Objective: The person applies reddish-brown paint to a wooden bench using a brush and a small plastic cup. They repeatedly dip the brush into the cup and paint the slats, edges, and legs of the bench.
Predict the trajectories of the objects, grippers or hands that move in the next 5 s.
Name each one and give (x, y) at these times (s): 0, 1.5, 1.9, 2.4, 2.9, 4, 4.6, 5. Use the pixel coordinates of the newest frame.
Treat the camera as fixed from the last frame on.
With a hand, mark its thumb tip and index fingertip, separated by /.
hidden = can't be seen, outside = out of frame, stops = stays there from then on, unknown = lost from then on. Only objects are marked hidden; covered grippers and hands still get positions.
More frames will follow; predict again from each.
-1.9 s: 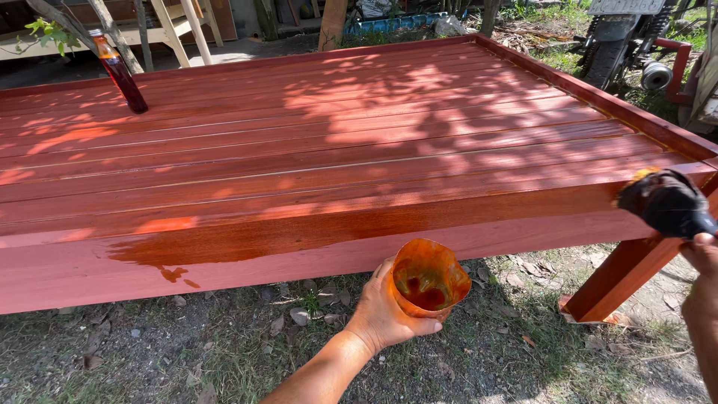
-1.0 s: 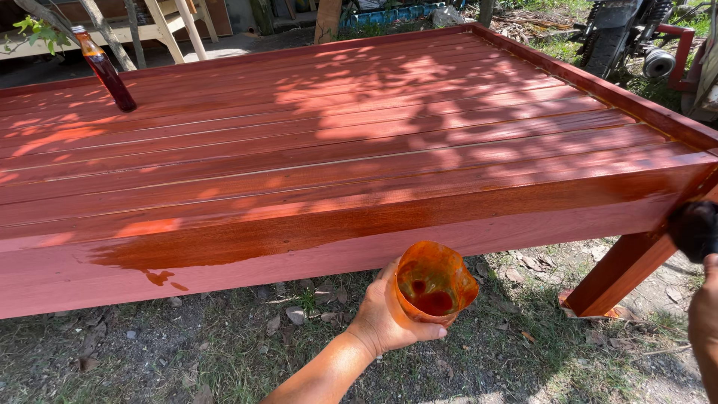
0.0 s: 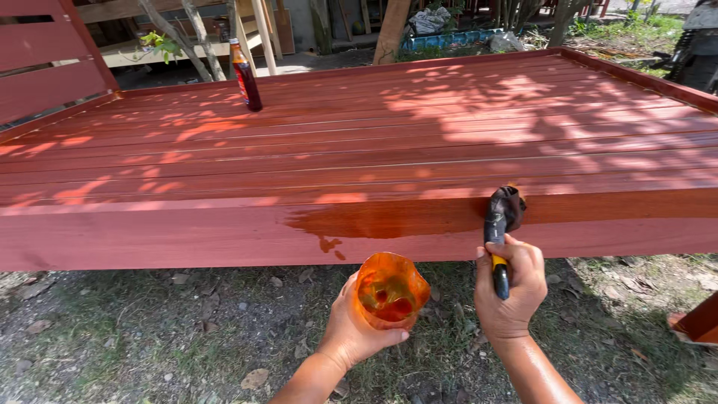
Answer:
orange plastic cup: (390, 292) (502, 274) (513, 280) (581, 270) (576, 275) (464, 294) (419, 294) (372, 298)
black and yellow paintbrush: (498, 236) outside (652, 267) outside outside (493, 291) (452, 286) (503, 258)
left hand: (404, 335)/(374, 272) (527, 315)/(483, 252) (534, 319)/(494, 259) (602, 316)/(567, 248) (600, 322)/(566, 257) (471, 334)/(439, 269) (436, 332)/(406, 279) (392, 334)/(352, 286)
right hand: (481, 249)/(491, 248) outside (644, 279)/(656, 275) outside outside (521, 304)/(511, 296) (467, 310)/(456, 295) (508, 272)/(512, 262)

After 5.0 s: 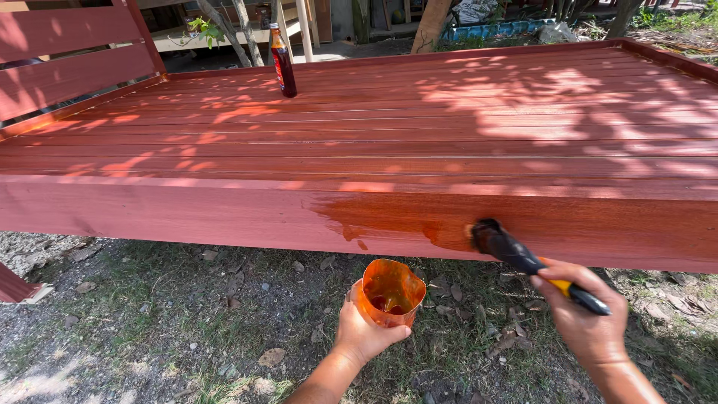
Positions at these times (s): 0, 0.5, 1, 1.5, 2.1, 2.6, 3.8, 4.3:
orange plastic cup: (390, 293) (381, 285) (293, 299) (402, 288) (538, 295) (552, 299) (689, 289) (659, 286)
black and yellow paintbrush: (532, 265) (586, 281) (341, 278) (516, 288) outside outside outside outside
left hand: (407, 330)/(371, 279) (399, 319)/(368, 269) (312, 331)/(281, 286) (420, 325)/(386, 271) (561, 338)/(516, 273) (571, 344)/(534, 281) (711, 346)/(657, 257) (686, 341)/(624, 258)
right hand: (536, 280)/(541, 270) (573, 291)/(583, 291) (341, 302)/(341, 292) (524, 309)/(526, 300) outside outside outside outside

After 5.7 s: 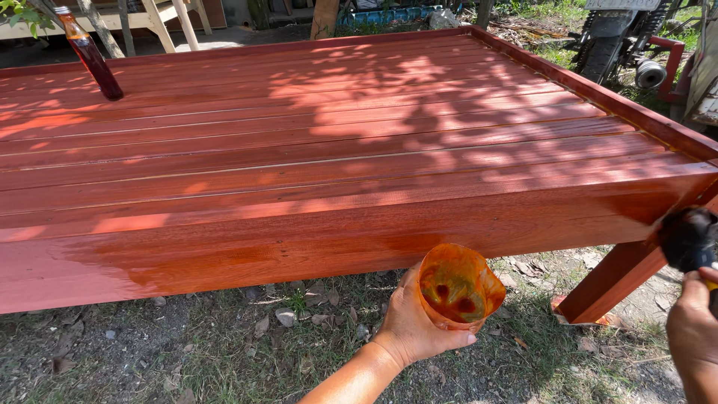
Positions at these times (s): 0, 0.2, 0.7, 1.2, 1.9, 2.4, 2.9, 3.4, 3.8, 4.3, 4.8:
orange plastic cup: (459, 287) (449, 287) (286, 284) (2, 318) outside (119, 304) (160, 294) (47, 303) outside outside outside
black and yellow paintbrush: (698, 251) (691, 209) (493, 219) (112, 259) (6, 292) (358, 264) (554, 242) (348, 255) (89, 276) outside outside
left hand: (473, 337)/(440, 258) (464, 339)/(431, 263) (296, 338)/(269, 257) (4, 374)/outside outside (142, 345)/(97, 281) (188, 335)/(135, 274) (68, 348)/(31, 281) outside outside outside
right hand: (678, 268)/(682, 273) (676, 230)/(678, 230) (479, 234)/(485, 239) (100, 279)/(105, 273) (16, 310)/(13, 305) (367, 278)/(371, 270) (524, 231)/(539, 229) (342, 255)/(350, 254) (85, 284)/(89, 284) outside outside

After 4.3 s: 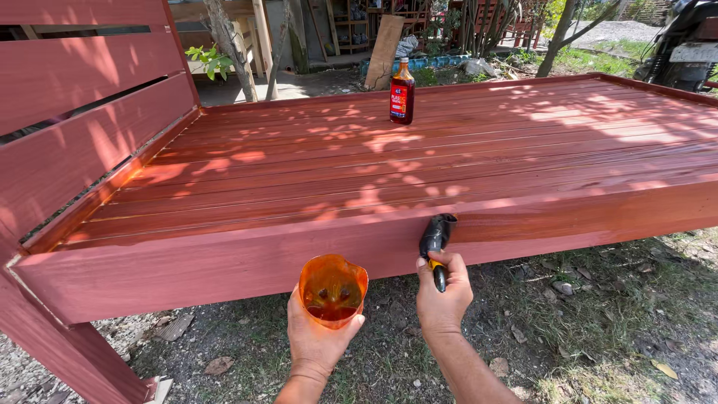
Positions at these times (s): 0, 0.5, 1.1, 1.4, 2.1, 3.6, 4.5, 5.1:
orange plastic cup: (332, 292) (336, 291) (397, 275) (417, 273) (302, 297) (339, 307) (337, 322) (303, 323)
black and yellow paintbrush: (435, 249) (407, 245) (588, 224) (688, 211) (433, 247) (421, 244) (342, 319) (381, 271)
left hand: (363, 317)/(311, 276) (364, 313)/(311, 281) (427, 297)/(373, 266) (446, 296)/(389, 260) (335, 317)/(281, 286) (367, 331)/(314, 295) (360, 353)/(332, 303) (332, 347)/(281, 315)
right hand: (420, 260)/(428, 258) (413, 259)/(417, 255) (600, 232)/(606, 232) (673, 222)/(681, 223) (419, 264)/(427, 261) (428, 251)/(432, 243) (361, 346)/(355, 338) (387, 283)/(389, 276)

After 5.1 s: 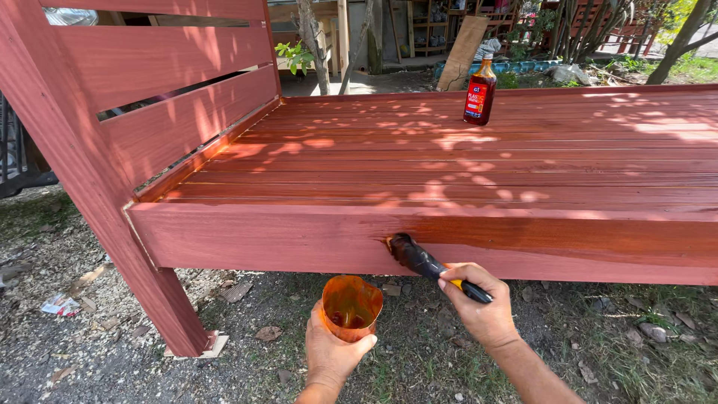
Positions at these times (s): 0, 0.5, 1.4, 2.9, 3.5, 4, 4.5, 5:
orange plastic cup: (350, 307) (409, 306) (280, 328) (525, 284) (525, 277) (514, 277) (518, 278) (547, 281)
black and yellow paintbrush: (434, 269) (713, 293) (339, 300) outside outside (705, 285) outside outside
left hand: (375, 337)/(330, 296) (432, 338)/(378, 291) (310, 353)/(256, 324) (560, 322)/(500, 267) (561, 315)/(501, 260) (546, 313)/(490, 261) (550, 314)/(491, 260) (581, 317)/(522, 261)
right hand: (440, 282)/(442, 275) (690, 298)/(701, 300) (342, 318)/(344, 312) outside outside (713, 299)/outside outside outside

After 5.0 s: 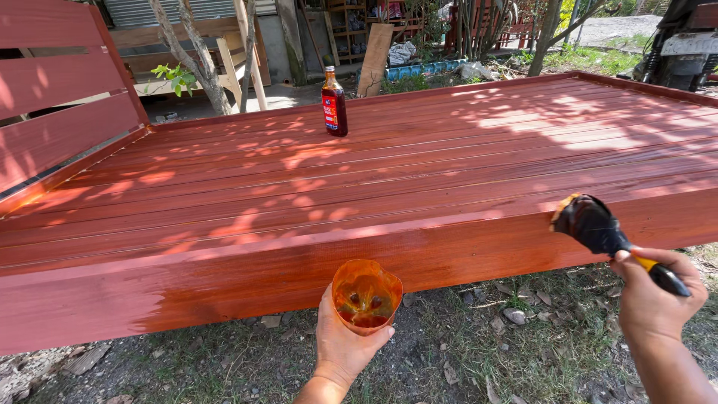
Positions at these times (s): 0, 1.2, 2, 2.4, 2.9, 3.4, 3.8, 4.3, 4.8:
orange plastic cup: (366, 296) (217, 318) outside outside outside outside outside outside outside
black and yellow paintbrush: (615, 242) (446, 302) (90, 352) outside outside outside outside outside outside
left hand: (394, 329)/(345, 278) (243, 353)/(199, 298) outside outside outside outside outside outside outside
right hand: (619, 249)/(631, 255) (440, 290)/(450, 293) (80, 352)/(86, 353) outside outside outside outside outside outside

